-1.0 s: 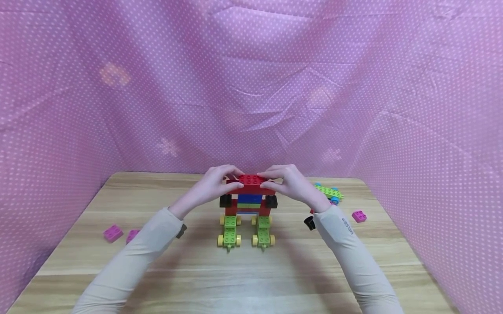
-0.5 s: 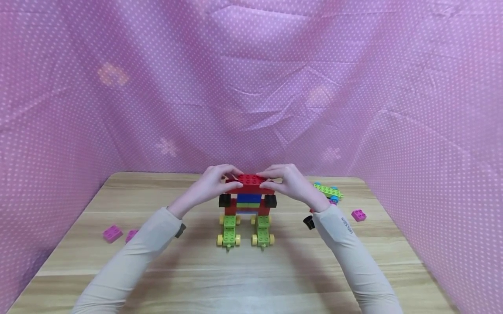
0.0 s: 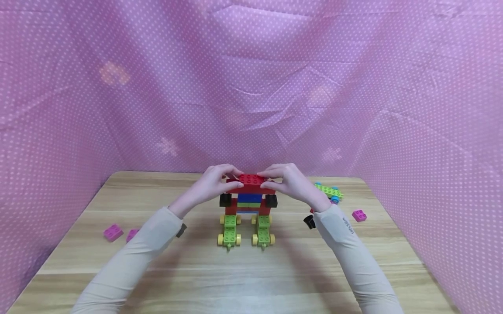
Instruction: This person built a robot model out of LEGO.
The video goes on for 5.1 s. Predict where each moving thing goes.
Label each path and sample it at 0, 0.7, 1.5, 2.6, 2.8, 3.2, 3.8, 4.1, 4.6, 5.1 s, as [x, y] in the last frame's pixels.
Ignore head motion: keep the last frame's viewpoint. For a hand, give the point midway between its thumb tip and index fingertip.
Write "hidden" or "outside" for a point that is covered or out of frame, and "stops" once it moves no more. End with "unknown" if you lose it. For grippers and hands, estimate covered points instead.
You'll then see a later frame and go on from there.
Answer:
pink square LEGO brick: [132, 235] [132, 235] [132, 235] [134, 236] [149, 222] [153, 226] [161, 223] [171, 216] [192, 193] [205, 179]
left hand: [239, 181] [239, 180] [199, 186] [142, 232] [152, 228] [154, 229] [159, 227] [169, 218] [188, 195] [200, 180]

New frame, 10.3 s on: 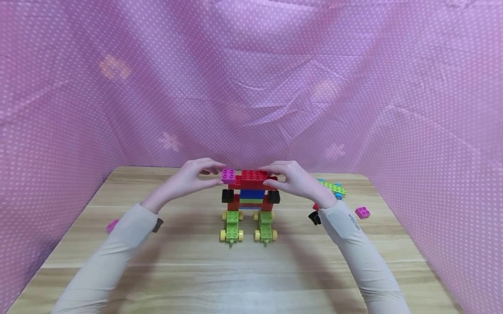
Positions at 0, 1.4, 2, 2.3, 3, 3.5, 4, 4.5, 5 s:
pink square LEGO brick: [112, 226] [112, 226] [120, 217] [130, 204] [162, 181] [184, 170] [198, 166] [209, 165] [215, 166]
left hand: [219, 176] [129, 211] [122, 222] [134, 208] [161, 184] [181, 173] [195, 170] [206, 168] [214, 171]
right hand: [258, 178] [258, 177] [258, 177] [258, 177] [252, 175] [238, 173] [228, 176] stops

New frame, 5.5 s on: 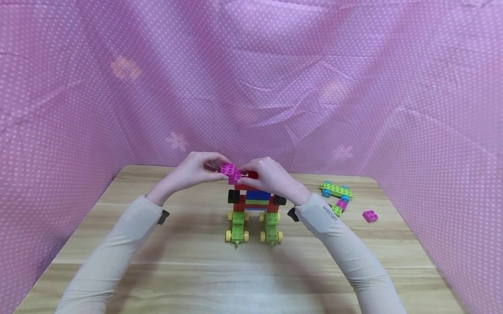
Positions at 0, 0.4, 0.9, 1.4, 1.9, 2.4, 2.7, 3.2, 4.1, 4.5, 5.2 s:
right hand: [234, 178] [234, 178] [234, 179] [234, 179] [234, 179] [234, 179] [234, 179] [234, 179] [234, 179] [234, 180] [248, 168]

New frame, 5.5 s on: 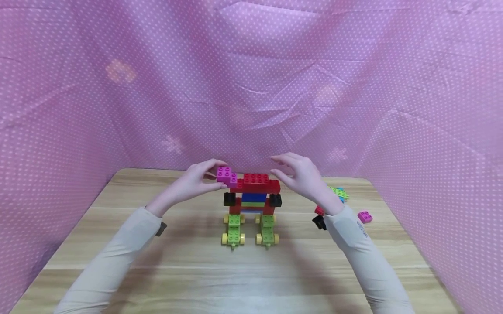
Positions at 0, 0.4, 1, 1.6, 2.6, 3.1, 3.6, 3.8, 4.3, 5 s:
pink square LEGO brick: [365, 216] [365, 216] [365, 216] [364, 215] [345, 191] [325, 184] [306, 180] [299, 177] [286, 177] [279, 174]
right hand: [267, 166] [304, 169] [349, 190] [361, 214] [340, 192] [320, 185] [302, 182] [294, 179] [282, 179] [276, 179]

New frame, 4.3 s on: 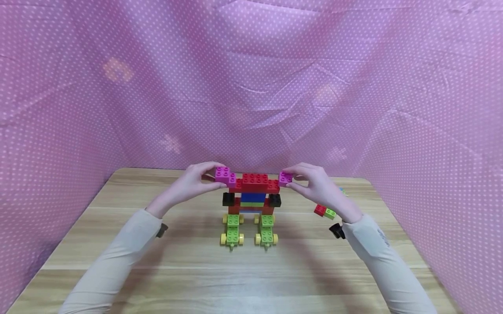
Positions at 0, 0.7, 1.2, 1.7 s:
pink square LEGO brick: [285, 179] [280, 178] [272, 170] hidden
left hand: [222, 178] [222, 176] [219, 168] unknown
right hand: [281, 179] [275, 179] [269, 172] unknown

